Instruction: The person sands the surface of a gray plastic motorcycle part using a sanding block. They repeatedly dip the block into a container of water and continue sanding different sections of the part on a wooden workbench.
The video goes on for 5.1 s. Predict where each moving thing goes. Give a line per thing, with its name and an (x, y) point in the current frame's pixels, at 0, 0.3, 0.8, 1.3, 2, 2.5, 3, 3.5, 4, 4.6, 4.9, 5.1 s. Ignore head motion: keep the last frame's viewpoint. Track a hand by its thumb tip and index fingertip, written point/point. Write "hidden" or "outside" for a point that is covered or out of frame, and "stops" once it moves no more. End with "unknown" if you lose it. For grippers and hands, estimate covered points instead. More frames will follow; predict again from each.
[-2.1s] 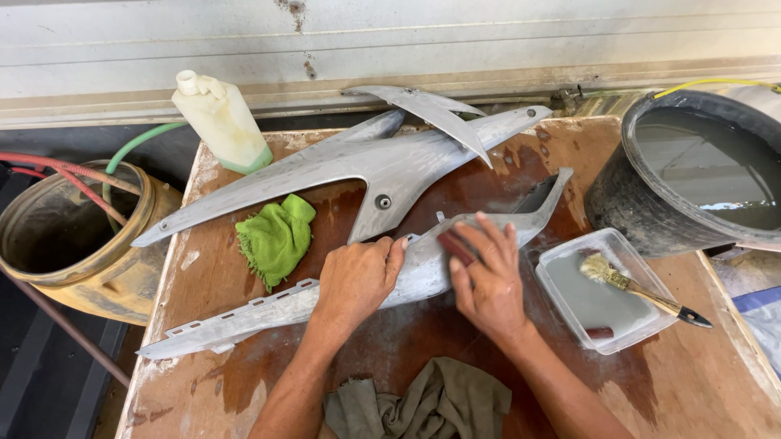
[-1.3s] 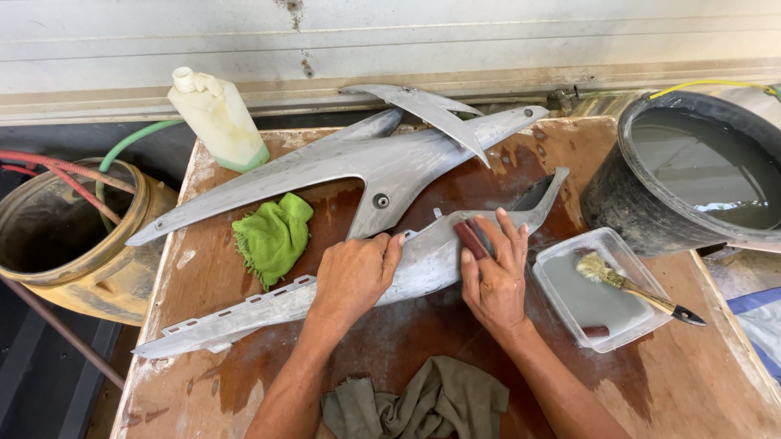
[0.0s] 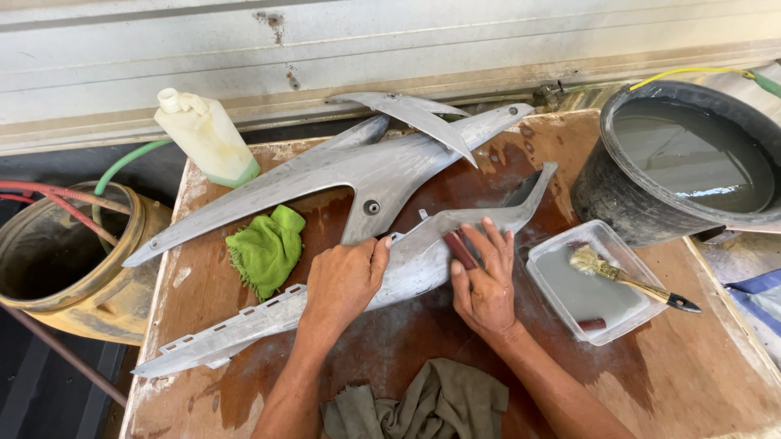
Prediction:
dark red sanding block: (460, 250) (469, 242) (466, 239) (452, 243) (460, 231) (445, 239) (451, 231) (435, 249) (436, 252) (447, 247) (451, 247) (434, 265)
right hand: (452, 261)/(449, 236) (461, 253)/(457, 233) (460, 249)/(454, 232) (448, 253)/(441, 242) (456, 239)/(451, 238) (439, 249)/(438, 251) (445, 242)/(445, 248) (429, 260)/(426, 258) (431, 261)/(432, 263) (442, 257)/(436, 247) (443, 260)/(438, 243) (428, 278)/(421, 260)

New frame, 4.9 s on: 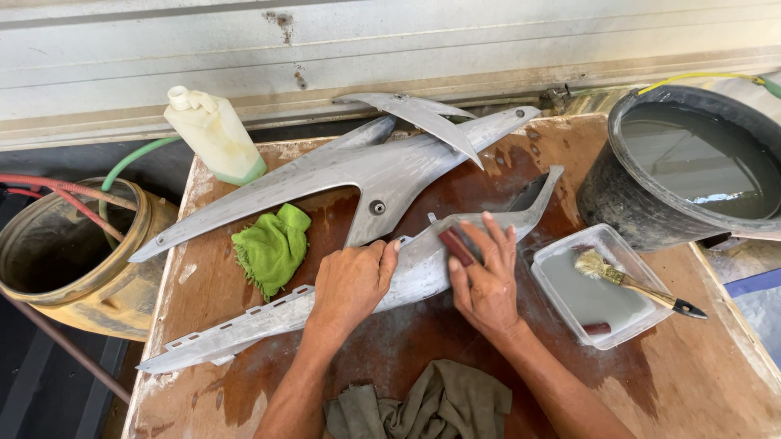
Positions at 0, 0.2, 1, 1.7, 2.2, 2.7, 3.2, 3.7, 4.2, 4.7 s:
long gray plastic motorcycle fairing: (400, 276) (401, 275) (400, 276) (400, 277) (401, 277) (402, 277) (403, 278) (403, 278) (408, 275) (420, 288)
dark red sanding block: (458, 248) (440, 265) (446, 267) (443, 257) (441, 258) (458, 240) (436, 255) (463, 233) (479, 222) (470, 229)
left hand: (391, 247)/(377, 267) (391, 246)/(378, 267) (390, 245)/(377, 270) (391, 246)/(376, 271) (391, 249)/(377, 271) (393, 250)/(378, 273) (394, 249)/(379, 272) (392, 249)/(377, 273) (402, 253)/(384, 268) (432, 263)/(403, 272)
right hand: (450, 260)/(445, 243) (434, 277)/(428, 259) (439, 280)/(432, 253) (439, 269)/(432, 253) (438, 267)/(432, 255) (453, 251)/(450, 247) (432, 268)/(425, 257) (461, 244)/(453, 234) (474, 235)/(468, 213) (466, 241)/(463, 214)

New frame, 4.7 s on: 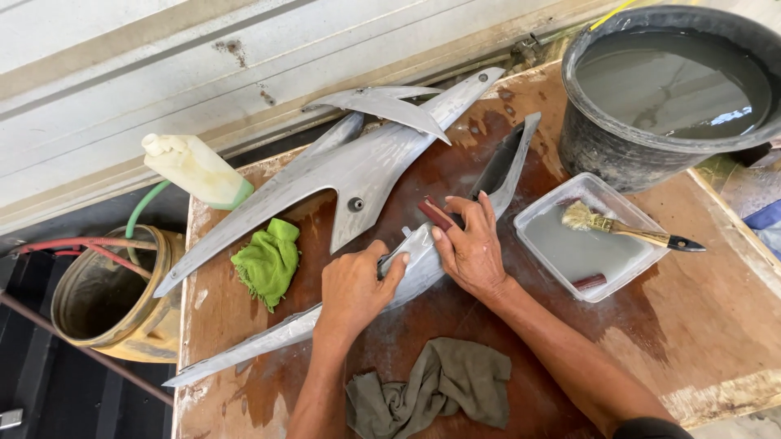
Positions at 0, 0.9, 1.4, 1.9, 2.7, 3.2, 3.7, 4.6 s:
long gray plastic motorcycle fairing: (397, 283) (378, 281) (376, 276) (381, 274) (385, 280) (386, 278) (389, 278) (388, 285)
dark red sanding block: (437, 217) (460, 231) (423, 241) (422, 238) (417, 240) (433, 230) (420, 236) (411, 239)
left hand: (402, 258)/(380, 271) (375, 243)/(356, 277) (373, 230)/(360, 266) (373, 230)/(364, 257) (379, 238)/(367, 259) (380, 237)/(366, 261) (382, 239)/(365, 232) (381, 239)/(384, 232)
right hand: (435, 230)/(428, 204) (454, 244)/(448, 229) (419, 254)/(412, 231) (418, 247)/(411, 232) (411, 250)/(409, 249) (428, 239)/(426, 237) (414, 245)/(416, 252) (407, 249)/(401, 242)

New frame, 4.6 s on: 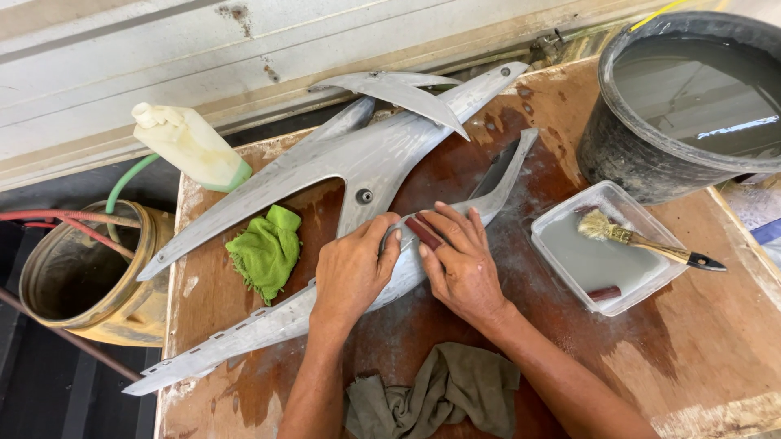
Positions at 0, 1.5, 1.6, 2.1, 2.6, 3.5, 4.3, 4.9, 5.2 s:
long gray plastic motorcycle fairing: (394, 278) (414, 287) (420, 294) (438, 286) (425, 300) (425, 300) (428, 294) (371, 305) (348, 292)
dark red sanding block: (425, 233) (452, 241) (468, 248) (513, 272) hidden hidden (550, 249) (481, 239) (464, 238)
left hand: (395, 233)/(397, 224) (419, 267)/(420, 236) (430, 291)/(436, 259) (457, 332)/(460, 295) (597, 280)/(594, 265) (582, 262)/(573, 247) (446, 332)/(443, 307) (361, 276)/(371, 276) (340, 250)/(339, 258)
right hand: (421, 244)/(414, 236) (447, 255)/(440, 240) (463, 263)/(454, 249) (510, 286)/(503, 269) (592, 259)/(587, 247) (586, 264)/(599, 268) (555, 265)/(551, 259) (476, 252)/(495, 266) (458, 251)/(473, 264)

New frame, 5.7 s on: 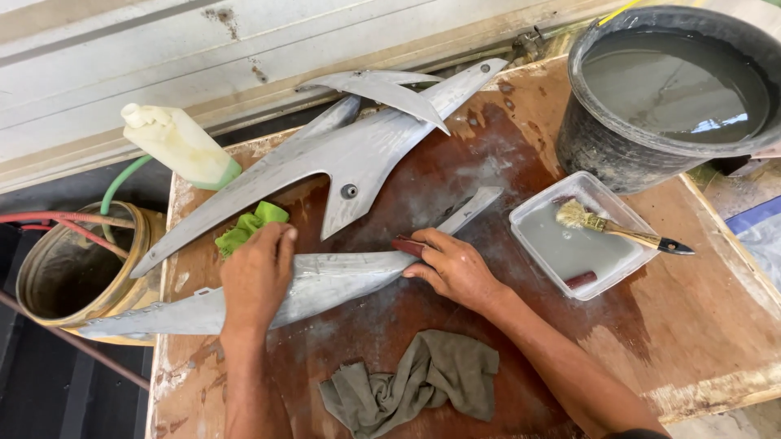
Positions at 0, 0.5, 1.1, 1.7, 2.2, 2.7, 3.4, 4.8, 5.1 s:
long gray plastic motorcycle fairing: (310, 283) (297, 276) (299, 274) (295, 272) (298, 274) (289, 280) stops
dark red sanding block: (410, 246) (415, 238) (457, 218) (466, 220) (463, 228) (457, 230) (464, 224) (479, 221) (474, 215)
left hand: (285, 230)/(292, 235) (409, 267)/(396, 238) (412, 254)/(423, 232) (404, 260)/(413, 238) (416, 256)/(418, 235) (408, 259)/(413, 236) (407, 260)/(407, 244) stops
right hand: (402, 273)/(426, 265) (399, 266)/(429, 266) (449, 232)/(456, 233) (458, 229)/(462, 228) (454, 238)/(458, 240) (447, 238)/(454, 244) (457, 231)/(459, 237) (471, 227)/(479, 238) (465, 221)/(471, 231)

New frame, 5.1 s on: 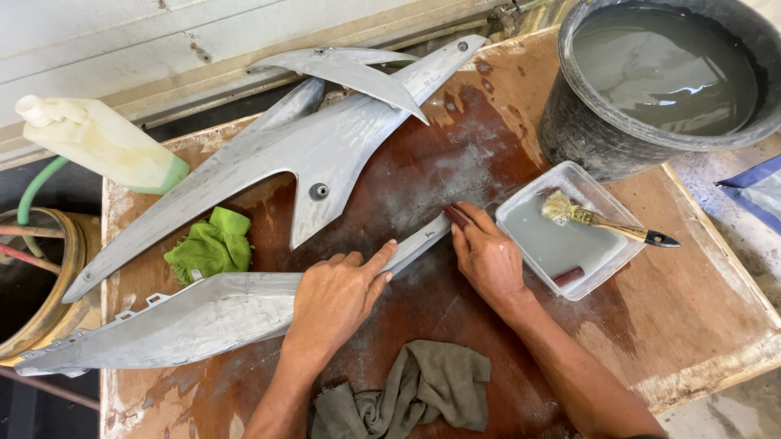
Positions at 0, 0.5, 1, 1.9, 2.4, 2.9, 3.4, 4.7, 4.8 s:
dark red sanding block: (458, 217) (467, 210) (470, 212) (444, 225) (436, 233) (437, 248) (450, 234) (442, 243) (443, 242)
right hand: (449, 224)/(455, 235) (459, 221)/(464, 219) (460, 222)/(471, 227) (436, 236)/(449, 249) (431, 245)/(444, 257) (431, 260)/(432, 266) (449, 249)/(448, 238) (439, 259)/(439, 251) (441, 257)/(441, 247)

